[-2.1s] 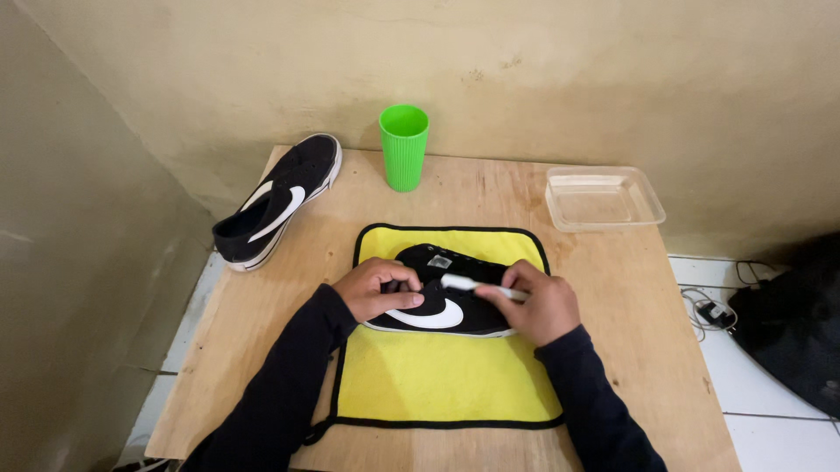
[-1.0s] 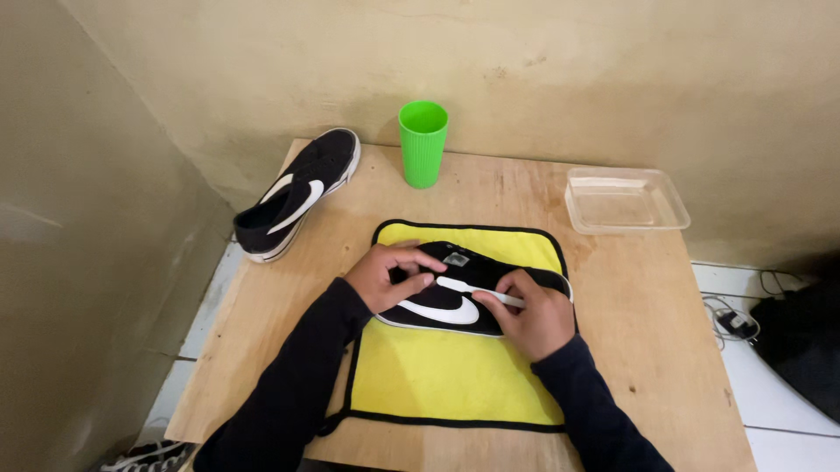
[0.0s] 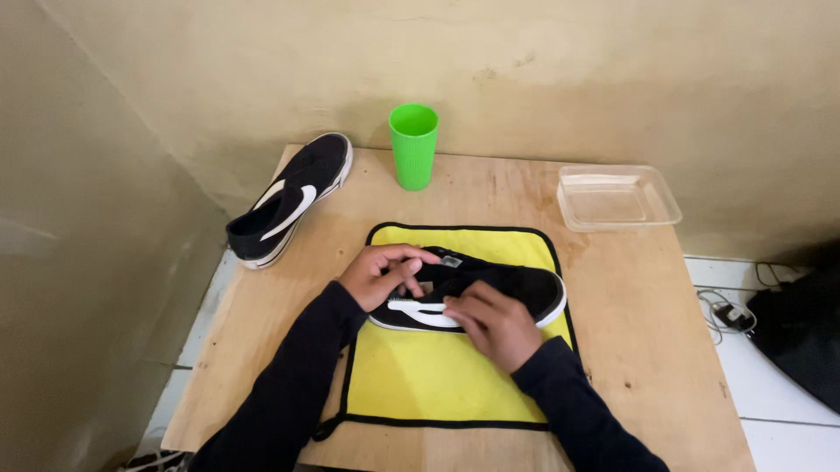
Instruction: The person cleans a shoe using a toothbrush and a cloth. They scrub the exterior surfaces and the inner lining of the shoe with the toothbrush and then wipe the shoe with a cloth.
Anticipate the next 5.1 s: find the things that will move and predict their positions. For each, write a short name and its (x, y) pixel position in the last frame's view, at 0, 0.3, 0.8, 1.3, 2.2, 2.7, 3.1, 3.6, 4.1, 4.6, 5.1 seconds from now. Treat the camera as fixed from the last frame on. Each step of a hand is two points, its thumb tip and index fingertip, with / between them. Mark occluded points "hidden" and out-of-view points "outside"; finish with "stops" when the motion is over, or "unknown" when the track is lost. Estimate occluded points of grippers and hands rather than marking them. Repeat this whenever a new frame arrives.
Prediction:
black sneaker with white swoosh: (466, 288) (470, 291) (477, 300) (471, 299) (466, 305) stops
white toothbrush: (433, 307) (465, 303) (495, 255) (485, 278) (493, 298) (504, 306) (518, 309) (538, 286) (545, 280) (541, 277) (551, 278)
left hand: (419, 263)/(435, 259) (421, 273)/(434, 262) (427, 245)/(415, 226) (429, 254)/(445, 280) (432, 291)/(436, 297) (432, 299)/(426, 315) (431, 299)/(428, 318) (429, 297)/(429, 319) (429, 296)/(434, 316) (428, 297)/(435, 312) (430, 296)/(447, 304)
right hand: (448, 312)/(444, 312) (476, 304)/(474, 297) (508, 266)/(503, 261) (499, 283)/(487, 276) (506, 304)/(496, 295) (513, 314)/(505, 301) (530, 314)/(519, 305) (548, 293)/(541, 285) (554, 290)/(549, 280) (550, 289)/(547, 277) (558, 287)/(557, 282)

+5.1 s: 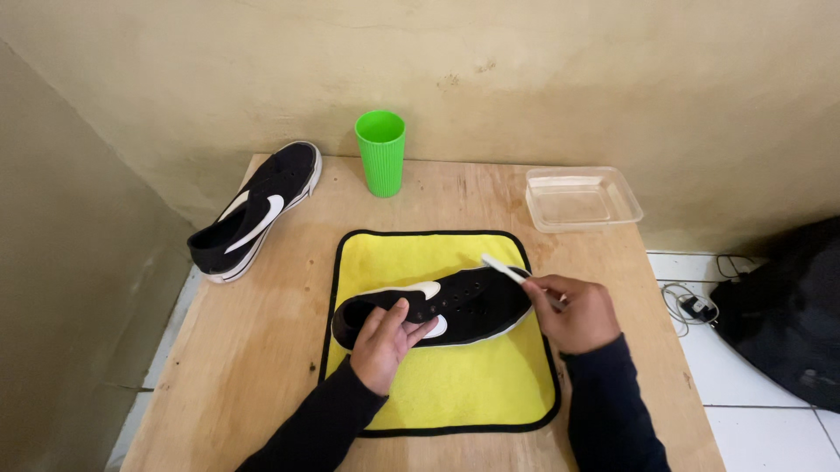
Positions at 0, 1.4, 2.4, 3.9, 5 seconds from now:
black sneaker with white swoosh: (434, 309) (437, 310) (436, 306) (424, 273) (425, 301)
white toothbrush: (520, 279) (487, 294) (529, 250) (521, 238) (465, 267)
left hand: (401, 302)/(418, 309) (402, 303)/(414, 307) (400, 289)/(401, 298) (427, 335)/(407, 343) (442, 336)/(457, 309)
right hand: (526, 288)/(526, 282) (497, 301)/(495, 304) (541, 266)/(538, 253) (519, 272)/(509, 250) (482, 289)/(467, 266)

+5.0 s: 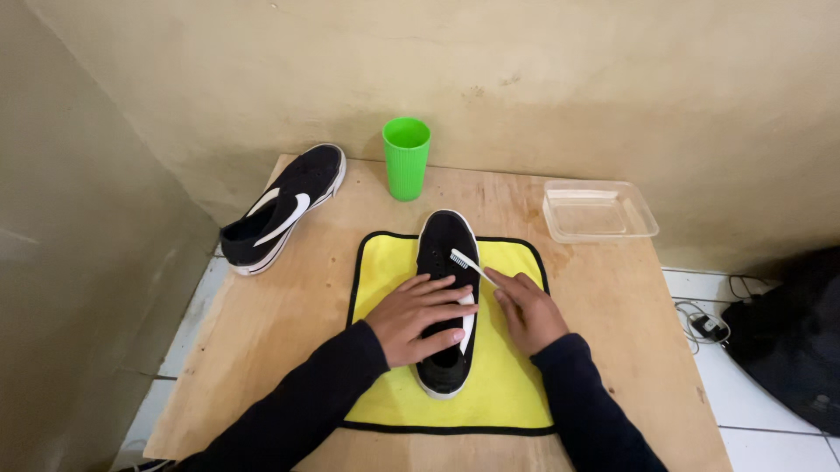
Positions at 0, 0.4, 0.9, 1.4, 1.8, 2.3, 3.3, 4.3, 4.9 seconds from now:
white toothbrush: (483, 273) (480, 234) (489, 227) (494, 225) (482, 238) (464, 245) (500, 220) (478, 234) (464, 263)
left hand: (462, 337)/(476, 311) (458, 331)/(474, 310) (458, 331)/(473, 309) (459, 331)/(473, 309) (459, 330)/(473, 308) (459, 330)/(473, 308) (457, 332)/(476, 310) (450, 327)/(476, 309) (448, 323)/(476, 309)
right hand: (499, 295)/(485, 271) (488, 243)/(482, 238) (496, 240)/(490, 233) (506, 238)/(496, 236) (489, 246)/(483, 245) (470, 252)/(462, 246) (510, 231)/(504, 217) (484, 239)/(483, 234) (469, 265)/(468, 257)

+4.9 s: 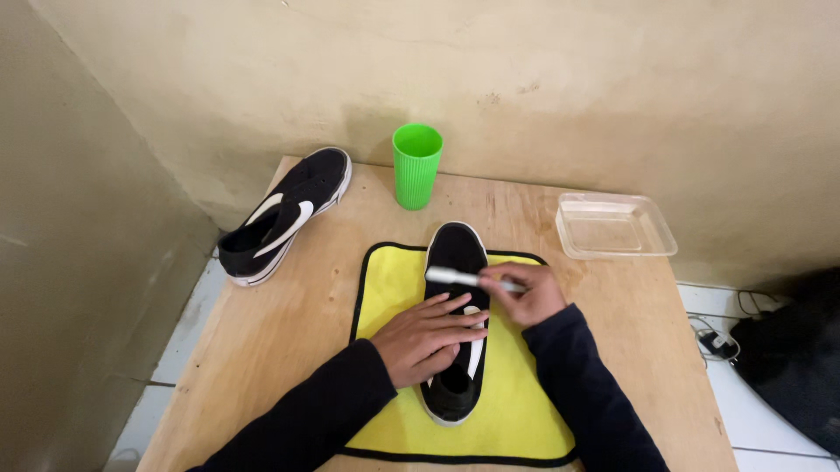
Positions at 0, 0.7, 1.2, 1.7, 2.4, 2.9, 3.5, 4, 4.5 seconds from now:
white toothbrush: (474, 281) (495, 252) (469, 281) (473, 293) (514, 264) (508, 252) (477, 265) (482, 263) (502, 237)
left hand: (457, 346)/(487, 332) (470, 380)/(498, 357) (471, 386)/(496, 366) (470, 381)/(495, 367) (471, 380)/(494, 368) (471, 380)/(494, 371) (476, 370)/(490, 375) stops
right hand: (479, 283)/(479, 274) (501, 247)/(515, 251) (474, 282)/(482, 281) (477, 292)/(483, 295) (520, 264)/(528, 266) (518, 257)/(523, 259) (491, 272)/(490, 268) (495, 265)/(500, 266) (515, 246)/(517, 248)

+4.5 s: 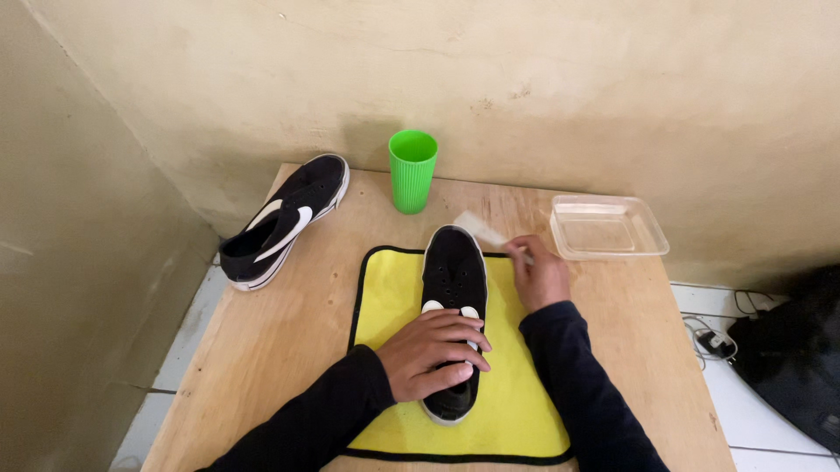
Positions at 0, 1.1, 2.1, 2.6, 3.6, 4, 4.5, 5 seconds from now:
white toothbrush: (496, 239) (498, 253) (487, 266) (497, 290) (489, 314) (490, 313) (486, 335) (485, 365)
left hand: (469, 370)/(485, 372) (470, 370)/(485, 372) (469, 370)/(487, 370) (439, 315)/(452, 303) (434, 317)/(440, 256) (434, 308)/(449, 270) (435, 307)/(454, 275) (435, 308)/(453, 277)
right hand: (509, 247)/(512, 249) (513, 256)/(514, 261) (501, 266)/(511, 281) (516, 286)/(525, 306) (504, 315)/(515, 336) (504, 313)/(510, 331) (503, 334)/(509, 354) (503, 360)/(514, 379)

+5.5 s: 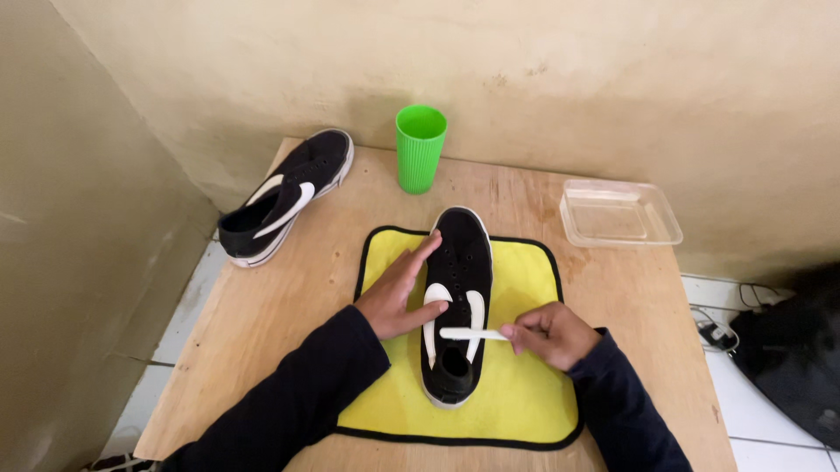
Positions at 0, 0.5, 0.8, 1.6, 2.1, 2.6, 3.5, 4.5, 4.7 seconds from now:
white toothbrush: (488, 334) (486, 301) (482, 304) (502, 271) (495, 305) (550, 245) (528, 287) (524, 278) (524, 278)
left hand: (445, 306)/(439, 236) (452, 323)/(435, 230) (453, 324)/(433, 229) (454, 324)/(439, 233) (452, 323)/(441, 237) (453, 323)/(461, 266) (446, 308)/(459, 263) (420, 282)/(417, 246) (420, 281)/(417, 247)
right hand: (504, 332)/(510, 353) (499, 299)/(504, 314) (495, 306)/(502, 321) (522, 272)/(525, 280) (504, 315)/(528, 327) (527, 289)/(532, 240) (528, 303)/(539, 286) (522, 303)/(521, 278) (516, 300)/(520, 274)

